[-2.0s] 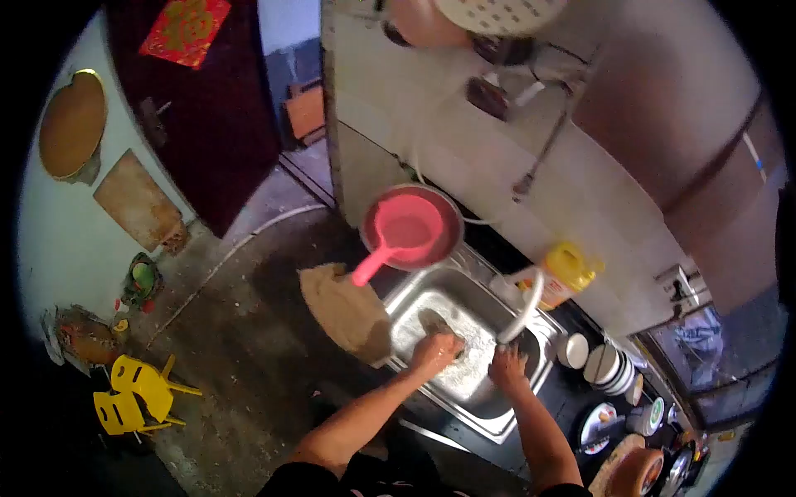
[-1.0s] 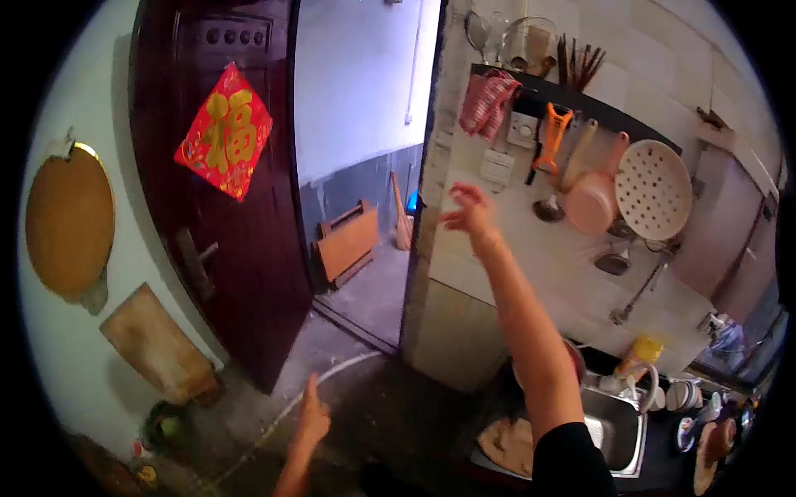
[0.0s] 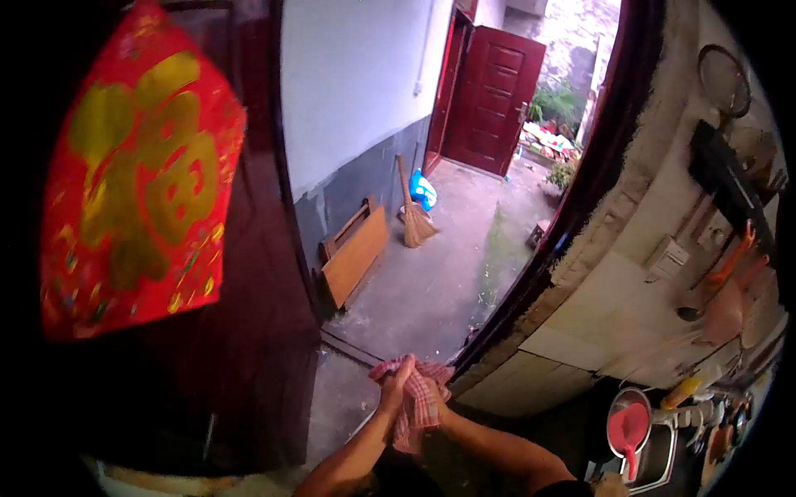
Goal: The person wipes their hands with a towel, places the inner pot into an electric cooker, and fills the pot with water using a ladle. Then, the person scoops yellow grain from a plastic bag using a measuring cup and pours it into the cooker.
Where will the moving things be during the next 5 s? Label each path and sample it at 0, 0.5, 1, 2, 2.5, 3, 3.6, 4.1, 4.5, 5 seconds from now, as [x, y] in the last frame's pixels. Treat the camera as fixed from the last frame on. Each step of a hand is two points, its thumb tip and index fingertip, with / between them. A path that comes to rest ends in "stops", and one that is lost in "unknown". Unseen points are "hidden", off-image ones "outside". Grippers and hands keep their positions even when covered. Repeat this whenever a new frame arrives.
red and white checkered towel: [414, 395] [438, 250] [467, 216] [523, 149] [551, 141] [576, 152] [587, 155] [591, 162] stops
left hand: [407, 355]/[415, 362] [438, 223]/[444, 233] [453, 208]/[458, 197] [524, 145]/[524, 151] [552, 131]/[555, 133] [576, 148]/[576, 151] [590, 155]/[588, 158] [591, 166]/[590, 168] [595, 168]/[595, 170] [588, 159]/[588, 160]
right hand: [412, 371]/[396, 374] [451, 220]/[447, 222] [453, 179]/[461, 178] [517, 153]/[516, 153] [558, 136]/[556, 136] [575, 156]/[579, 157] [583, 168]/[584, 172] [581, 186]/[582, 190] [583, 192]/[584, 195] [582, 193]/[583, 196]

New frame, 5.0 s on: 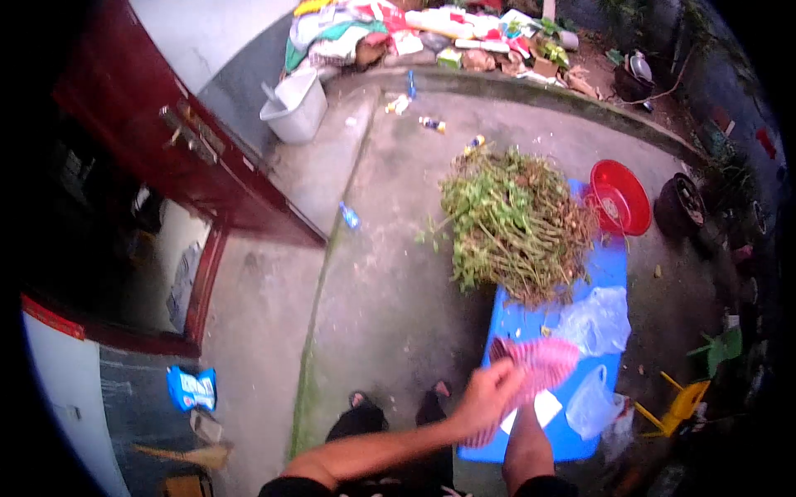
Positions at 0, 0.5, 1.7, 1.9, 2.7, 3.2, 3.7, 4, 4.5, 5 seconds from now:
red and white checkered towel: [529, 373] [489, 358] [537, 382] [538, 380] [382, 344] [130, 367] [139, 419] [148, 466] outside outside
left hand: [521, 376]/[519, 386] [406, 389]/[422, 389] [529, 406]/[523, 416] [529, 401]/[525, 409] [372, 358]/[365, 325] [113, 380]/[116, 353] [120, 410]/[117, 409] [126, 466]/[128, 462] outside outside
right hand: [516, 368]/[521, 370] [505, 354]/[504, 356] [496, 366]/[496, 368] [498, 368]/[498, 371] [381, 339]/[378, 326] [152, 364]/[153, 351] [143, 411]/[146, 418] [162, 466]/[171, 472] outside unknown

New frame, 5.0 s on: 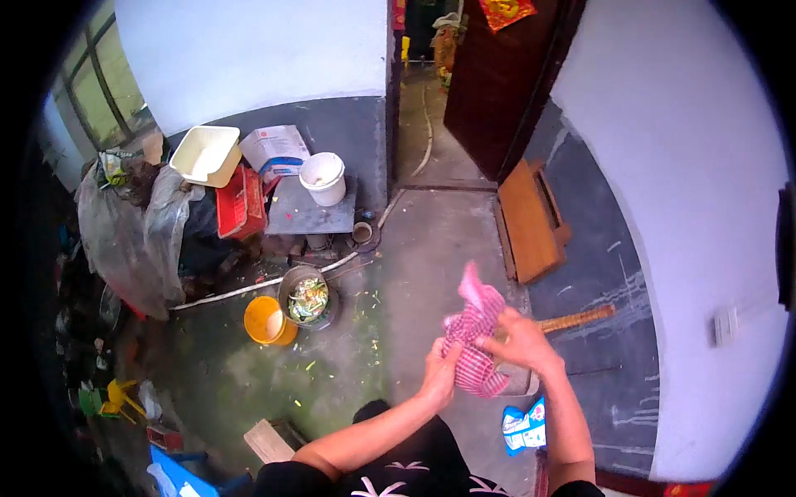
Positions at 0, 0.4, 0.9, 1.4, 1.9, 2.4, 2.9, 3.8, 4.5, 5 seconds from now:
red and white checkered towel: [474, 342] [468, 216] [455, 116] [469, 81] [458, 52] [427, 46] [380, 12] outside hidden hidden
left hand: [460, 342]/[462, 342] [438, 199]/[445, 196] [440, 112]/[449, 116] [479, 92]/[477, 94] [465, 65]/[450, 61] [429, 46]/[421, 47] [390, 7]/[383, 3] outside outside [295, 24]/[294, 26]
right hand: [490, 333]/[494, 325] [462, 181]/[444, 177] [440, 106]/[436, 100] [475, 76]/[471, 79] [462, 48]/[455, 48] [428, 40]/[427, 44] [370, 14]/[366, 18] [347, 16]/[347, 19] [326, 26]/[327, 29] [310, 37]/[311, 40]

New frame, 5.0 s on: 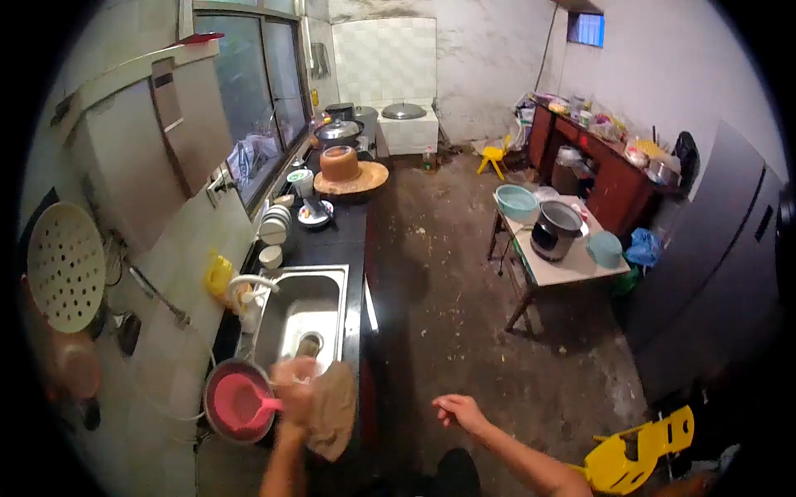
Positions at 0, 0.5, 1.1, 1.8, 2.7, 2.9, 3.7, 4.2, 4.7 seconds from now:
copper-colored inner pot with black interior: [340, 164] [340, 164] [340, 164] [340, 164] [350, 161] [369, 157] [421, 111] [411, 106] [392, 99]
left hand: [309, 374]/[308, 370] [484, 313]/[481, 313] [402, 222]/[401, 229] [334, 180]/[337, 184] [342, 170]/[341, 176] [361, 167]/[359, 173] [398, 119]/[404, 119] [393, 116]/[399, 116] [382, 105]/[384, 109]
right hand: [439, 400]/[432, 405] [475, 320]/[472, 327] [403, 221]/[403, 227] [364, 155]/[362, 162] [364, 148]/[361, 151] [384, 142]/[379, 145] [434, 98]/[431, 100] [425, 91]/[418, 95] [400, 88]/[395, 91]

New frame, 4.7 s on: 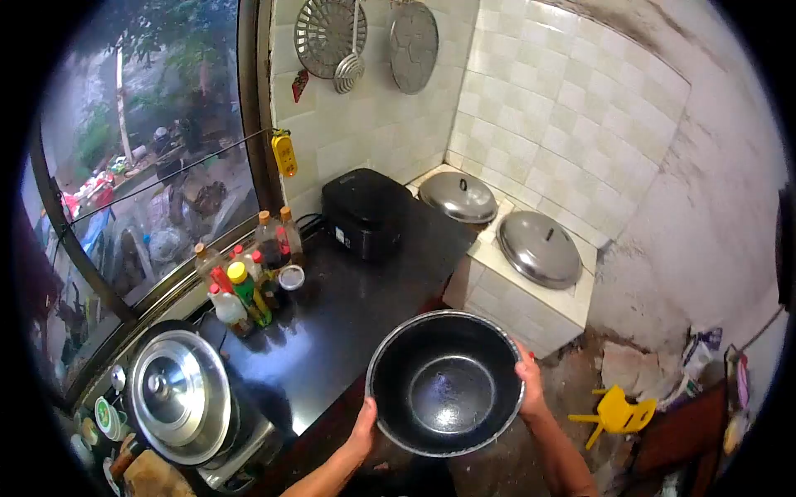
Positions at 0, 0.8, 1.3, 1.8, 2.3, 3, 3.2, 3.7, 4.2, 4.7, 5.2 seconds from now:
copper-colored inner pot with black interior: [445, 383] [359, 316] [356, 308] [354, 306] [354, 306] [354, 306] [354, 306] [354, 306] [354, 306] [354, 306] [356, 298]
black electric rice cooker: [367, 214] [365, 206] [367, 196] [372, 173] [370, 196] [382, 188] [382, 190] [382, 190] [379, 191] stops
black power cord: [308, 224] [308, 224] [308, 224] [308, 224] [308, 224] [308, 224] [308, 224] [309, 231] [315, 231] [326, 251] [326, 251]
left hand: [367, 396]/[389, 385] [348, 350]/[330, 343] [343, 339]/[326, 336] [337, 246]/[328, 250] [345, 215]/[347, 228] [340, 221]/[333, 221] [319, 215]/[314, 207] [317, 215]/[314, 214] [319, 229]/[312, 228] [309, 287]/[303, 293] [338, 351]/[335, 350]
right hand: [516, 364]/[498, 337] [388, 210]/[387, 196] [389, 207]/[385, 194] [398, 162]/[395, 156] [405, 177]/[399, 183] [424, 166]/[415, 167] [423, 166]/[415, 167] [422, 155]/[414, 160] [393, 111]/[384, 115] [383, 117]/[378, 113] [367, 274]/[360, 278]

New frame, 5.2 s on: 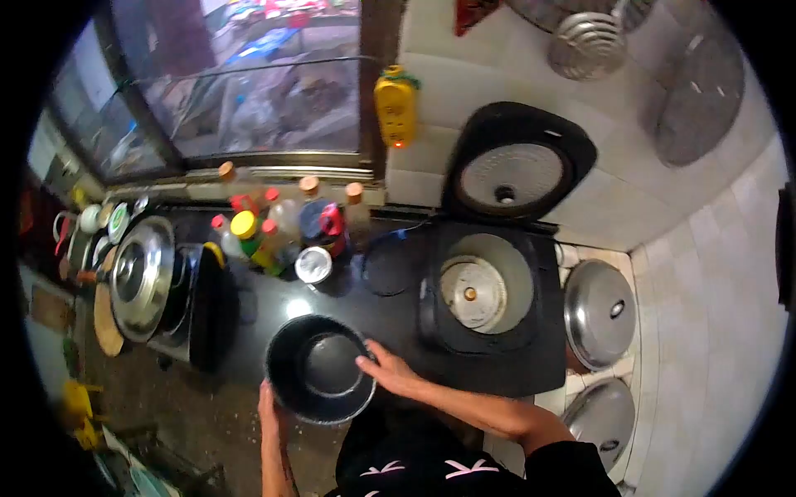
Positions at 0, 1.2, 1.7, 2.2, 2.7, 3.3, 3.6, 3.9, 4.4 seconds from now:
copper-colored inner pot with black interior: [321, 369] [528, 279] [486, 294] [385, 404] hidden hidden hidden hidden hidden
left hand: [260, 386]/[272, 374] [464, 275]/[449, 262] [451, 300]/[442, 294] [213, 478]/[221, 478] outside outside unknown
right hand: [360, 360]/[369, 341] [555, 278]/[555, 267] [531, 289]/[540, 274] [269, 334]/[284, 332] outside outside unknown

